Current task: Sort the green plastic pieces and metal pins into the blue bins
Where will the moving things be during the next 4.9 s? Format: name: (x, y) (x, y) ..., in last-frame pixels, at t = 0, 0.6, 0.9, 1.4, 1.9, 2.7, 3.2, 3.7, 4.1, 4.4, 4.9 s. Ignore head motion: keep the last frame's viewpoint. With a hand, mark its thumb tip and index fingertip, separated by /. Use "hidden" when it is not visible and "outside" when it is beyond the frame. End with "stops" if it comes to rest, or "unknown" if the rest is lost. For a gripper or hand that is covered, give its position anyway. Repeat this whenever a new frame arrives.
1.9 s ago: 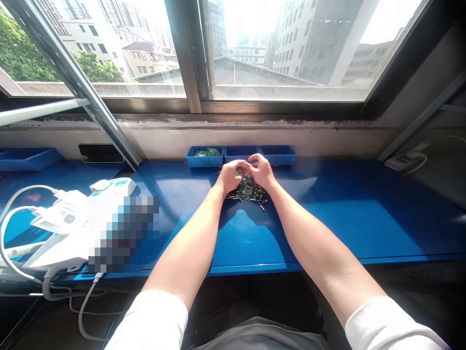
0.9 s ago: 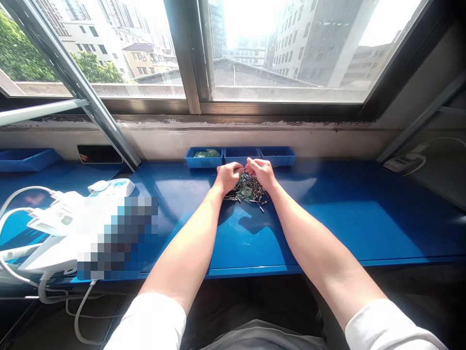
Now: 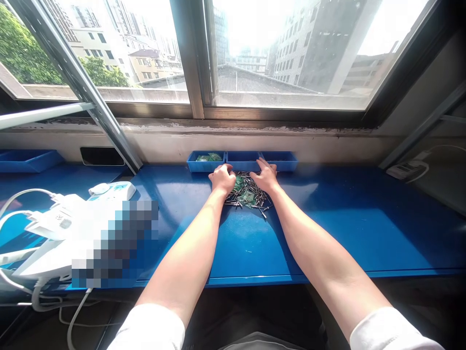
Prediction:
left hand: (232, 172)/(233, 169) (235, 175)/(237, 172) (237, 178)/(240, 175) (238, 178)/(241, 177) (240, 176)/(240, 174) (242, 174)/(243, 166) (240, 173)/(237, 163) (236, 175)/(235, 170) (236, 176)/(237, 174) stops
right hand: (252, 173)/(255, 161) (248, 178)/(247, 174) (244, 179)/(242, 179) (243, 177)/(243, 179) (246, 176)/(244, 177) (247, 169)/(245, 168) (256, 170)/(253, 160) (268, 169)/(275, 154) (266, 169)/(267, 160) (258, 177)/(254, 173) (256, 175)/(257, 176)

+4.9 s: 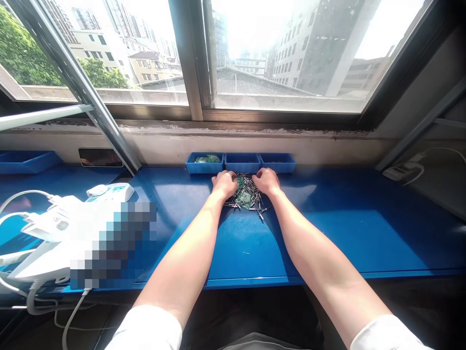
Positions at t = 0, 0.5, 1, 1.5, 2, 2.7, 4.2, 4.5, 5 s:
metal pin: hidden hidden (246, 172) (253, 166) (270, 156) hidden hidden hidden hidden
left hand: (236, 179)/(238, 178) (237, 176)/(239, 174) (245, 176)/(249, 173) (241, 175)/(244, 175) (236, 175)/(237, 172) (237, 179)/(239, 176) (239, 176)/(244, 178) (238, 175)/(243, 177) (237, 175)/(236, 173)
right hand: (254, 177)/(256, 178) (254, 174)/(252, 176) (247, 169)/(249, 180) (255, 162)/(250, 173) (263, 167)/(268, 160) (250, 178)/(245, 172) (250, 167)/(251, 183) (249, 166)/(245, 174) (270, 160)/(269, 159)

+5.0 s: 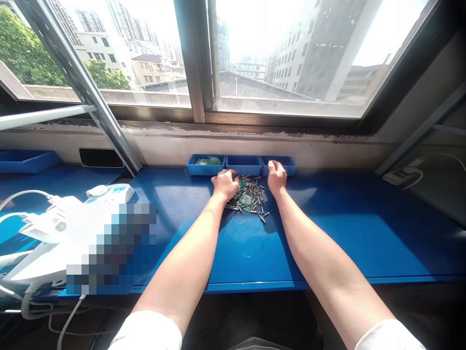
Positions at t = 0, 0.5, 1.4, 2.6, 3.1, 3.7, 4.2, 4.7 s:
right hand: (271, 162)/(270, 162) (265, 165)/(262, 166) (252, 177)/(251, 181) (254, 170)/(251, 171) (256, 176)/(263, 162) (246, 184)/(247, 180) stops

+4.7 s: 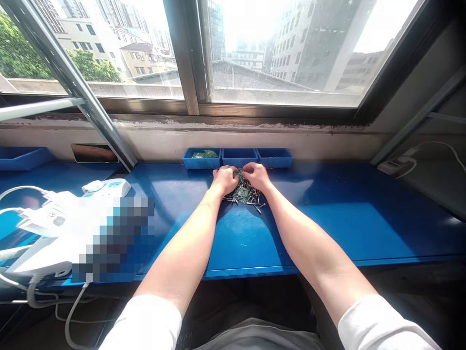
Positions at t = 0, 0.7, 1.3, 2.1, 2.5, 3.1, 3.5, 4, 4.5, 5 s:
left hand: (238, 175)/(239, 172) (239, 166)/(242, 168) (239, 166)/(240, 170) (230, 169)/(228, 161) (231, 171)/(231, 166) (241, 172)/(243, 167) (240, 170)/(242, 172) (239, 166)/(239, 167) (230, 169)/(229, 165) (231, 171)/(230, 167)
right hand: (243, 173)/(242, 170) (245, 159)/(247, 171) (249, 159)/(246, 166) (262, 166)/(265, 152) (251, 174)/(250, 173) (247, 166)/(245, 172) (242, 166)/(243, 174) (251, 158)/(243, 166) (245, 163)/(251, 153) (245, 171)/(250, 154)

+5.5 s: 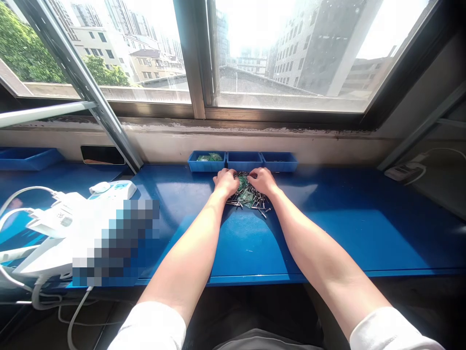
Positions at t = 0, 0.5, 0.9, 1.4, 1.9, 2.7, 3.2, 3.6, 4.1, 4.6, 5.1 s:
left hand: (236, 177)/(237, 173) (237, 177)/(238, 176) (241, 174)/(241, 169) (244, 174)/(248, 171) (245, 172)/(248, 172) (231, 173)/(235, 171) (235, 176)/(236, 172) (236, 177)/(236, 171) (235, 176)/(237, 171) (245, 174)/(249, 172) (239, 172)/(243, 175)
right hand: (248, 176)/(248, 177) (246, 179)/(245, 182) (247, 173)/(243, 174) (248, 169)/(248, 166) (247, 165)/(248, 171) (258, 160)/(254, 162) (260, 160)/(255, 164) (252, 178)/(253, 180) (250, 182)/(249, 184) (251, 170)/(248, 175) (249, 169)/(246, 169)

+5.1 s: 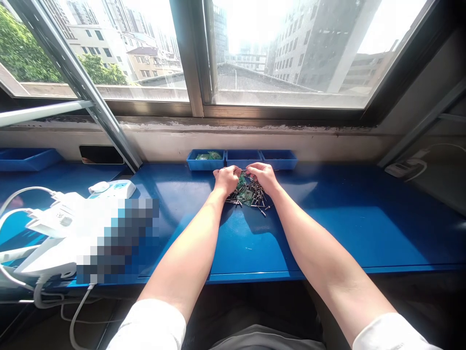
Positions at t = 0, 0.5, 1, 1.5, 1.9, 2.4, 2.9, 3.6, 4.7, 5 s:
metal pin: (244, 170) (267, 153) hidden hidden hidden hidden hidden hidden hidden hidden
metal pin: hidden hidden hidden hidden (248, 171) (245, 168) (244, 171) (255, 160) hidden hidden
left hand: (238, 171)/(242, 173) (232, 168)/(229, 163) (233, 171)/(230, 165) (234, 173)/(233, 168) (237, 177)/(235, 172) (245, 174)/(248, 172) (237, 171)/(242, 174) (236, 167)/(236, 162) (234, 173)/(236, 170) (239, 177)/(235, 170)
right hand: (248, 167)/(245, 168) (265, 166)/(268, 155) (263, 168)/(261, 165) (250, 178)/(251, 179) (251, 170)/(248, 171) (245, 168)/(246, 168) (249, 164)/(248, 172) (260, 162)/(257, 162) (261, 169)/(269, 153) (255, 171)/(254, 173)

